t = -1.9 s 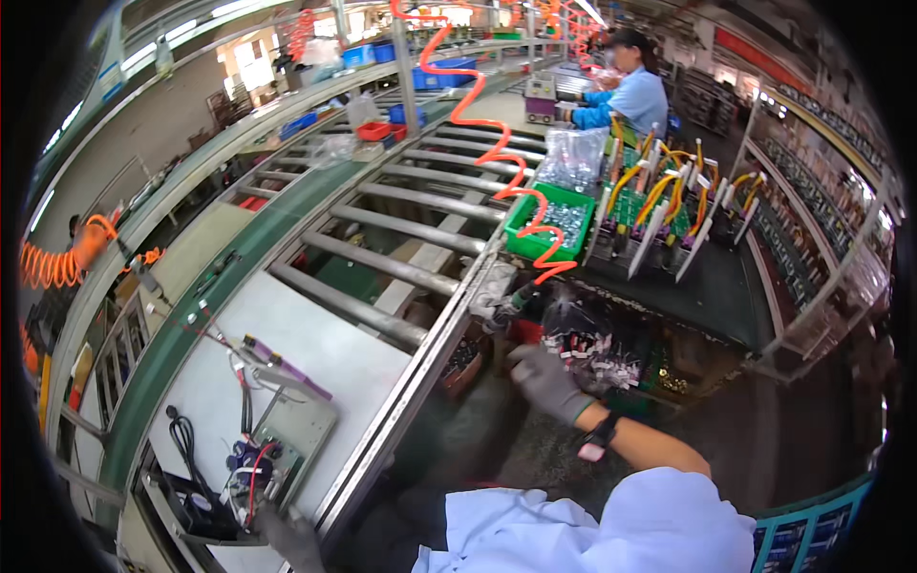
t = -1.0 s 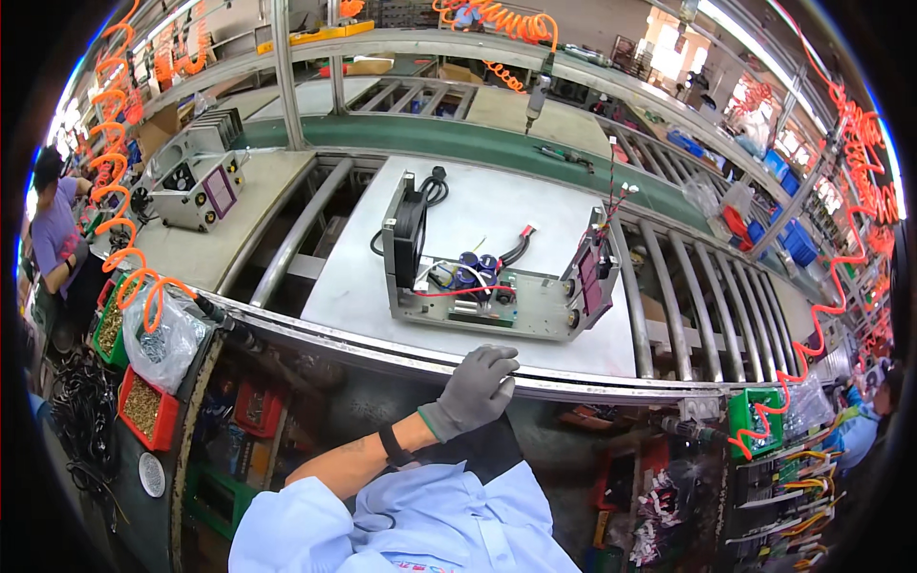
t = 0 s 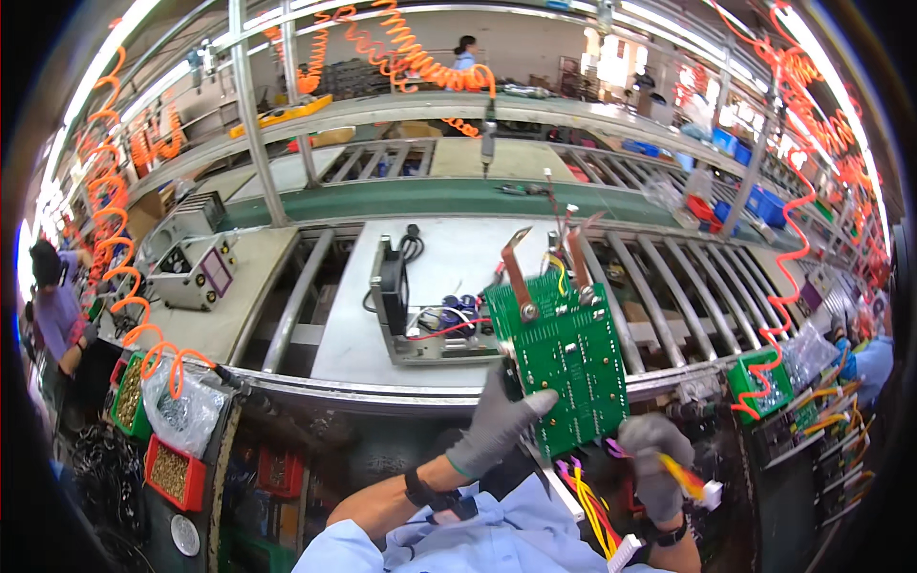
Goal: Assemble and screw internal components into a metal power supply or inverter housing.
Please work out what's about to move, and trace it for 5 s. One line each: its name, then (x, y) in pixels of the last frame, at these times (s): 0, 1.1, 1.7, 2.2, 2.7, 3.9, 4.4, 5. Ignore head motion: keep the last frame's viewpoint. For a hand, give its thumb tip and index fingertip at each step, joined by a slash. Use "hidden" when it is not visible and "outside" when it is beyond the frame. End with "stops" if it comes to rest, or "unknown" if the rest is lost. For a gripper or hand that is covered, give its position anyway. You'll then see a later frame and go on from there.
green circuit board assembly: (562, 365) (521, 297) (504, 315) (427, 262) (434, 235) (444, 241) (447, 240) (478, 255)
left hand: (551, 394)/(528, 354) (394, 400)/(418, 349) (427, 356)/(462, 338) (357, 307)/(390, 286) (363, 288)/(386, 263) (386, 269)/(422, 263) (391, 248)/(417, 249) (440, 264)/(449, 281)
right hand: (640, 453)/(645, 450) (603, 372)/(575, 354) (552, 386)/(548, 362) (528, 374)/(535, 309) (546, 268)/(547, 234) (589, 235)/(568, 237) (590, 237)/(569, 238) (595, 233)/(578, 234)

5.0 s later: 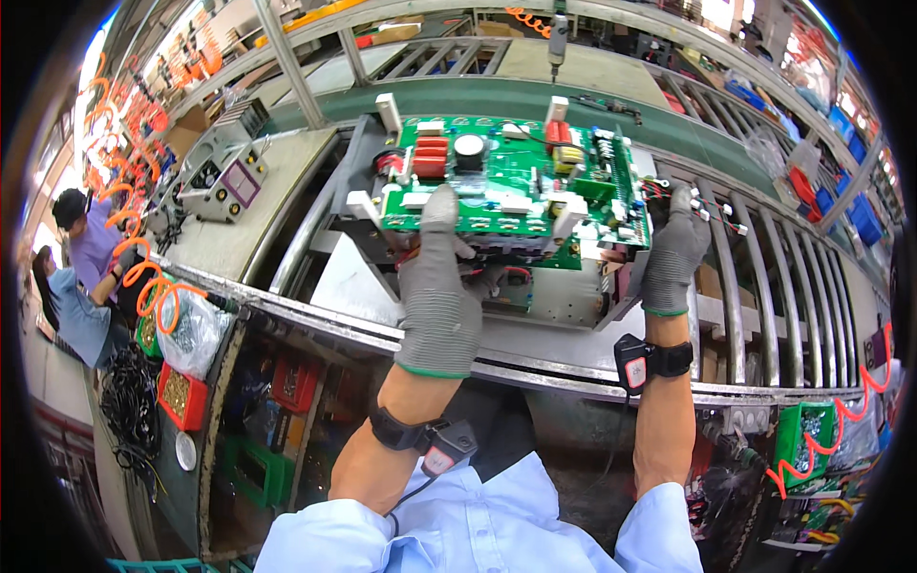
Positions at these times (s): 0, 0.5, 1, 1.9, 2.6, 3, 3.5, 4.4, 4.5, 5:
metal housing with fan and purple panel: (537, 291) (537, 291) (537, 291) (537, 291) (498, 286) (518, 283) (479, 278) (443, 268) stops
green circuit board assembly: (502, 186) (521, 190) (511, 217) (524, 221) (516, 216) (519, 208) (514, 225) (445, 218) stops
left hand: (430, 199)/(455, 219) (470, 188)/(478, 247) (449, 216)/(460, 265) (488, 210)/(493, 241) (445, 306)/(436, 298) (457, 300)/(448, 305) (422, 308)/(413, 280) (428, 332)/(428, 320) (424, 324)/(417, 314) (377, 295)/(381, 280)
right hand: (684, 185)/(660, 179) (691, 186)/(668, 178) (686, 187)/(666, 181) (686, 192)/(670, 188) (519, 253)/(527, 167) (509, 228)/(522, 163) (505, 264)/(510, 194) (493, 363)/(506, 319) (517, 401)/(529, 373) (794, 498)/(799, 489)

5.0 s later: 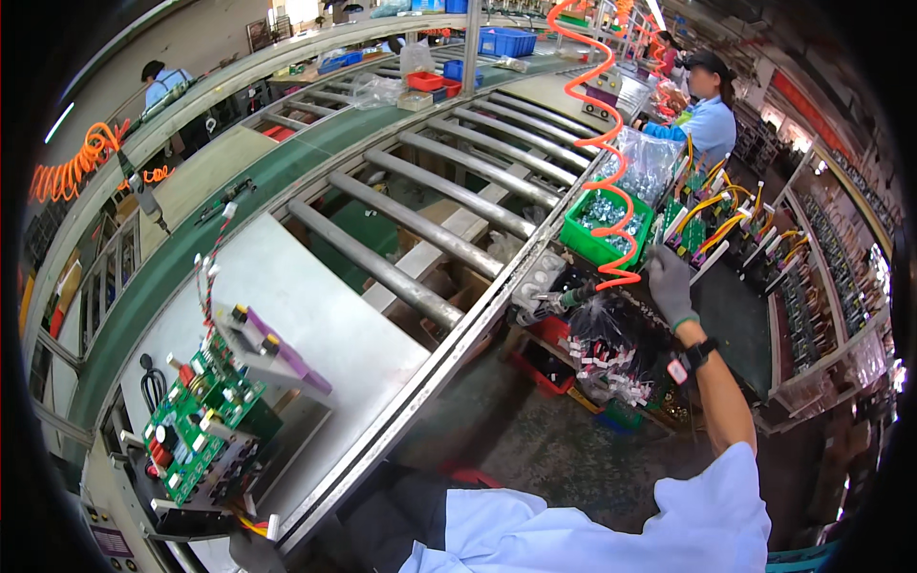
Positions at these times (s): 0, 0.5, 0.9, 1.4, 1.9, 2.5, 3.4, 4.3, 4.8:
metal housing with fan and purple panel: (244, 437) (244, 437) (244, 437) (244, 437) (244, 437) (244, 437) (244, 437) (222, 484) (233, 459)
pneumatic angle driver with orange hose: outside outside outside outside outside outside (288, 556) (268, 566) (266, 546)
left hand: (241, 524)/(231, 511) (254, 547)/(229, 535) (248, 534)/(234, 528) outside outside outside (337, 549)/(337, 529) (340, 526)/(339, 514) (333, 498)/(323, 485)
right hand: (653, 260)/(648, 251) (534, 197)/(529, 192) (372, 242)/(364, 236) (303, 315)/(291, 307) (446, 271)/(432, 259) (355, 408)/(342, 397) (343, 442)/(339, 437) (301, 409)/(308, 346) (303, 380)/(308, 359)

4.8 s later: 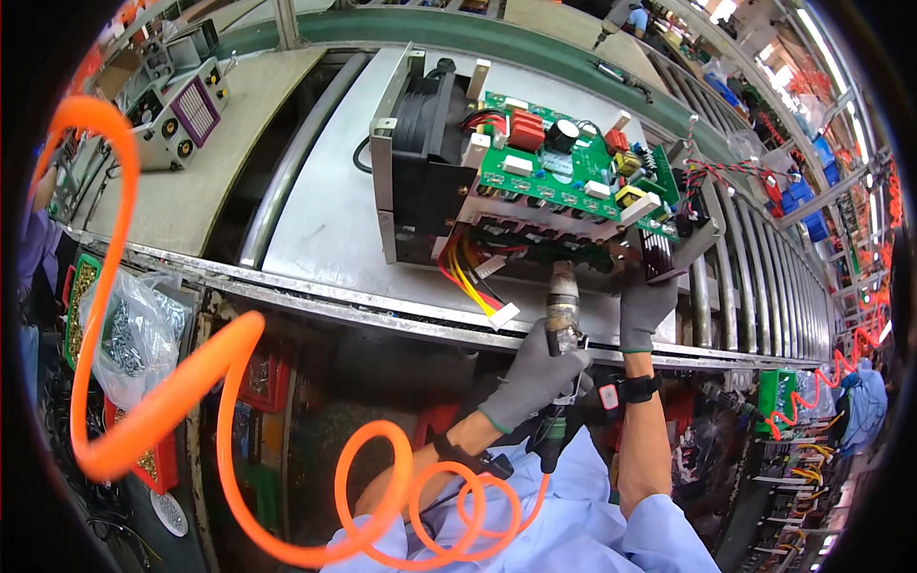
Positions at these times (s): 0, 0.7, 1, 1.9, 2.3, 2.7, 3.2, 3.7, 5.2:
pneumatic angle driver with orange hose: (562, 337) (578, 332) (594, 334) (685, 357) (670, 347) (667, 361) (676, 366) (661, 345) (678, 332)
small silver bolt: (640, 297) (640, 297) (640, 297) (640, 297) (640, 297) (632, 300) (620, 303) hidden hidden
left hand: (586, 354)/(572, 334) (595, 350)/(582, 334) (596, 349)/(583, 331) (580, 358)/(566, 348) (578, 361)/(564, 347) (580, 365)/(570, 353) (580, 388)/(572, 373) (590, 366)/(583, 359) (605, 304)/(598, 311)
right hand: (630, 259)/(650, 254) (633, 264)/(645, 255) (631, 259)/(648, 253) (654, 559)/(665, 540) (670, 467)/(672, 440) (635, 305)/(635, 299) (628, 303)/(616, 306) (633, 300)/(626, 298) (618, 306)/(616, 276)

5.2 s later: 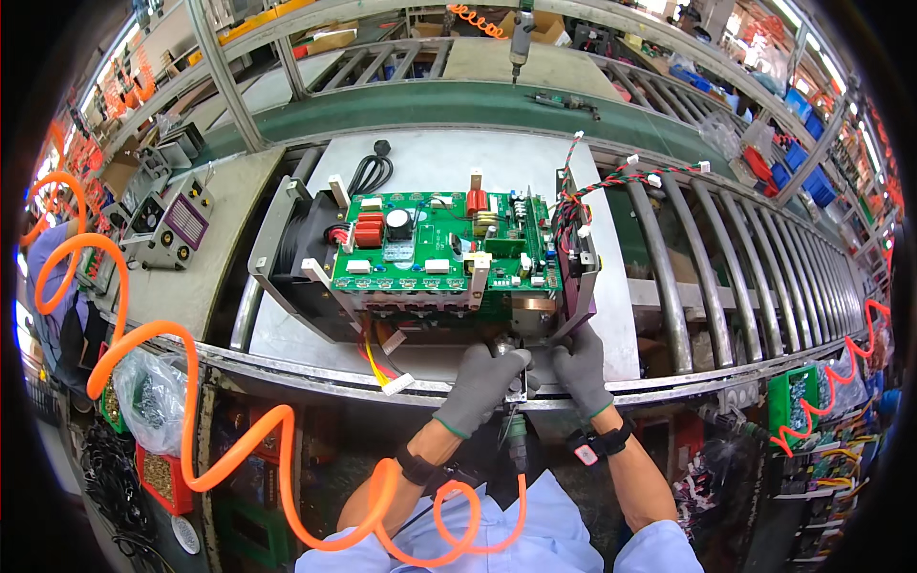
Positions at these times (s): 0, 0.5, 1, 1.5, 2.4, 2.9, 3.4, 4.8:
pneumatic angle driver with orange hose: (513, 394) (512, 395) (533, 395) (512, 395) (505, 392) (510, 388) (486, 417) (200, 380)
left hand: (527, 354)/(528, 360) (524, 355)/(529, 360) (528, 347)/(536, 349) (520, 348)/(529, 357) (520, 342)/(520, 356) (524, 339)/(523, 351) (502, 374)/(510, 383) (212, 375)/(230, 368)

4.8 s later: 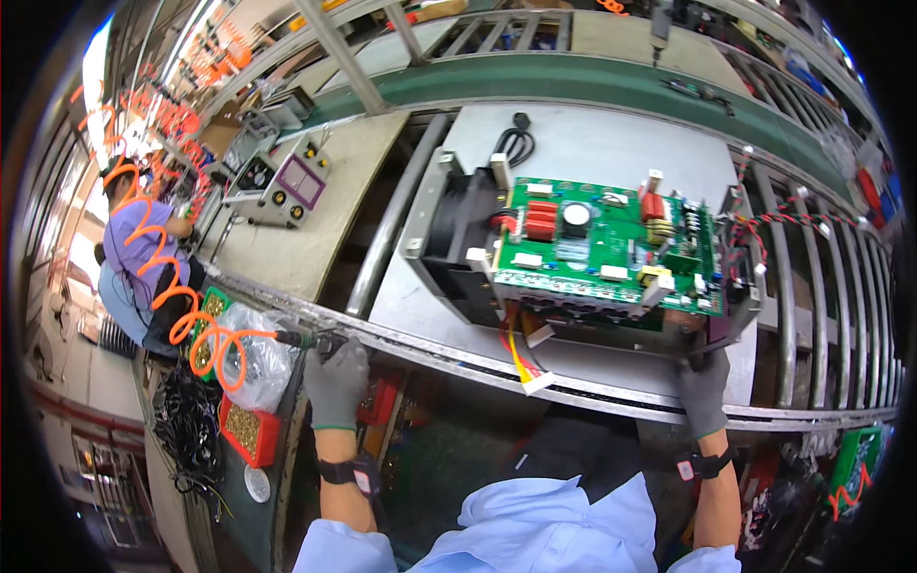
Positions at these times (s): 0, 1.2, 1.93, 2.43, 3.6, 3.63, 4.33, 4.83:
white pallet board: (580, 165) (852, 303) (873, 304) stops
beige pallet board: (301, 208) (330, 191) (405, 214) (473, 236) (586, 230) stops
empty metal housing with fan and purple panel: (279, 186) (298, 178) (347, 176) (401, 191) (625, 264) (625, 264) (659, 275) (658, 279)
black power cord: hidden hidden (244, 213) (244, 213) (244, 213) (244, 213) (405, 177) (538, 172)
left hand: (325, 336)/(346, 330) (359, 241)/(326, 243) (535, 294)/(474, 276) (631, 329)/(617, 298) (436, 234)/(414, 221) (401, 225)/(380, 215) (408, 168)/(378, 137) (496, 203)/(503, 161)
right hand: (686, 360)/(699, 335) (763, 413)/(782, 398) (758, 391)/(772, 373) (732, 380)/(746, 353) (718, 405)/(734, 376) (725, 402)/(740, 377) (677, 318)/(705, 303) (678, 316)/(707, 304)

